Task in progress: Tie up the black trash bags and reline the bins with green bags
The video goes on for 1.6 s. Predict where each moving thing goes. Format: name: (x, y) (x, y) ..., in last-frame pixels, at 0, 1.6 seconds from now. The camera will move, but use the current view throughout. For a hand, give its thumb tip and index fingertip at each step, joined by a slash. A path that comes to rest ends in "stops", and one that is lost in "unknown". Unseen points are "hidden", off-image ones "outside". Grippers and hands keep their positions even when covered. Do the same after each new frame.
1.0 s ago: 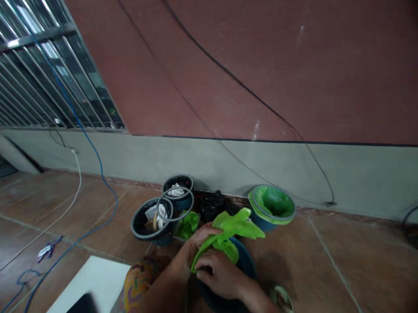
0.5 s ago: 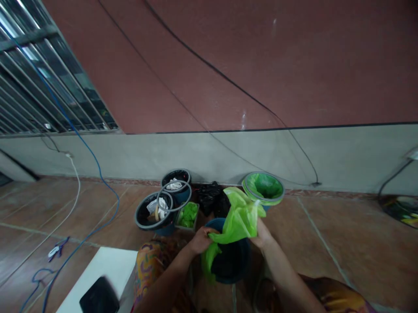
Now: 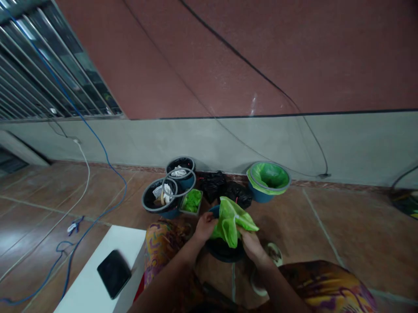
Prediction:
green plastic bag: (232, 222) (265, 174)
left hand: (218, 220)/(215, 215) (194, 183)/(197, 184)
right hand: (236, 224)/(235, 218) (261, 221)/(257, 211)

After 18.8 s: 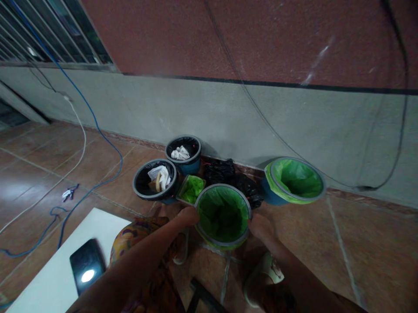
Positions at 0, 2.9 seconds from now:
right hand: (247, 219)/(248, 224) (219, 227)/(219, 221)

